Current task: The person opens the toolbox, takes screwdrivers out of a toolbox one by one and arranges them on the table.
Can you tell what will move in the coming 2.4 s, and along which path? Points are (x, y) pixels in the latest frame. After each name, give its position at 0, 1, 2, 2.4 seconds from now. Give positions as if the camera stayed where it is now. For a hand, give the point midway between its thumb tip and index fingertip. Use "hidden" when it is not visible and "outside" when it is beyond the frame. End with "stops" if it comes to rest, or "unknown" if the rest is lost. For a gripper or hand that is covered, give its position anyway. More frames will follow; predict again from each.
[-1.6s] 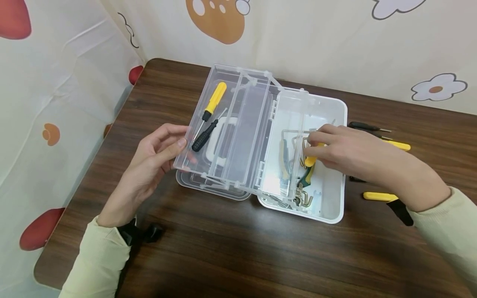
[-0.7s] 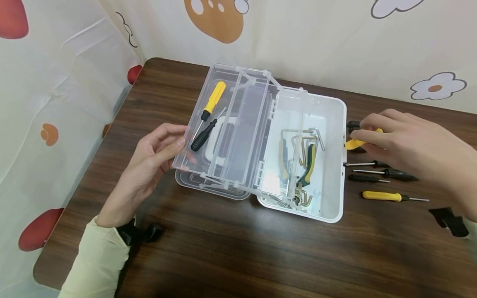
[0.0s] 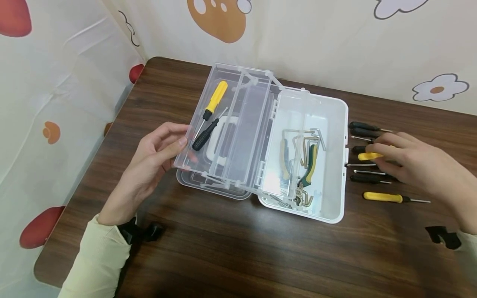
right hand: (375, 160) (369, 164) (349, 135) (317, 120)

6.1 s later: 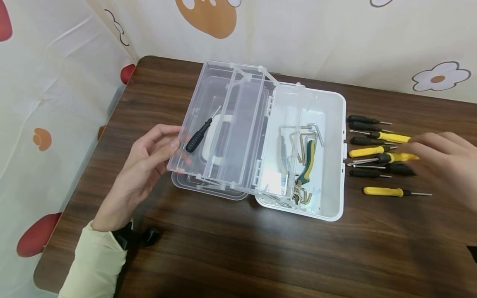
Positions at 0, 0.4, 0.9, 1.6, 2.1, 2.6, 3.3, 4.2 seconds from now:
yellow-handled screwdriver: (394, 157) (397, 178) (396, 183) stops
small black screwdriver: (200, 133) (200, 133) (200, 133) (200, 133) (200, 133) (200, 133) (200, 133) (193, 146)
right hand: (407, 157) (410, 178) (407, 184) (407, 178) (370, 154) (307, 143) (226, 133) (193, 141)

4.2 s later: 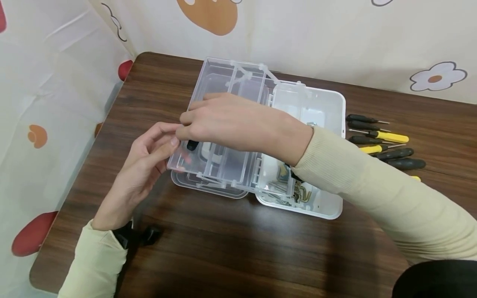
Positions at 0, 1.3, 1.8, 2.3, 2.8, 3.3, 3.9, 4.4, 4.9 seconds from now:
clear and white plastic toolbox: (259, 142) (259, 142) (259, 142) (259, 142) (259, 142) (259, 142) (260, 141) (262, 137) (272, 141)
small black screwdriver: (193, 144) (340, 140) (379, 162) (373, 167) (374, 167) (380, 170) stops
left hand: (180, 134) (181, 134) (181, 134) (181, 134) (178, 134) (172, 144) (182, 159) (173, 122) unknown
right hand: (194, 139) (338, 142) (380, 165) (379, 170) (377, 168) (364, 169) (340, 178) (326, 186) (312, 196)

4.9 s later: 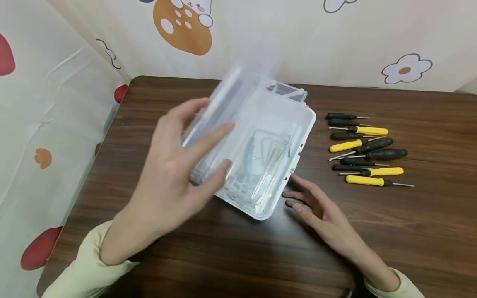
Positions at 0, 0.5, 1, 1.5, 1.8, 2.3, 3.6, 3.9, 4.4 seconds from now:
right hand: (294, 192) (297, 187) (300, 164) (298, 166) (298, 167) (311, 164) (297, 155) stops

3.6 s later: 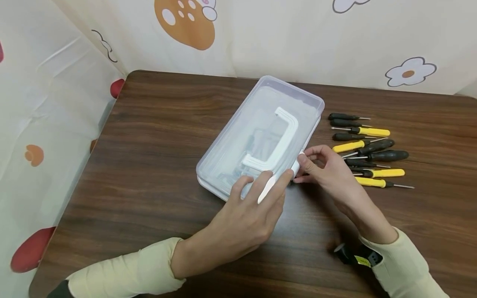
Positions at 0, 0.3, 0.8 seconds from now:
left hand: (278, 199) (277, 200) (272, 207)

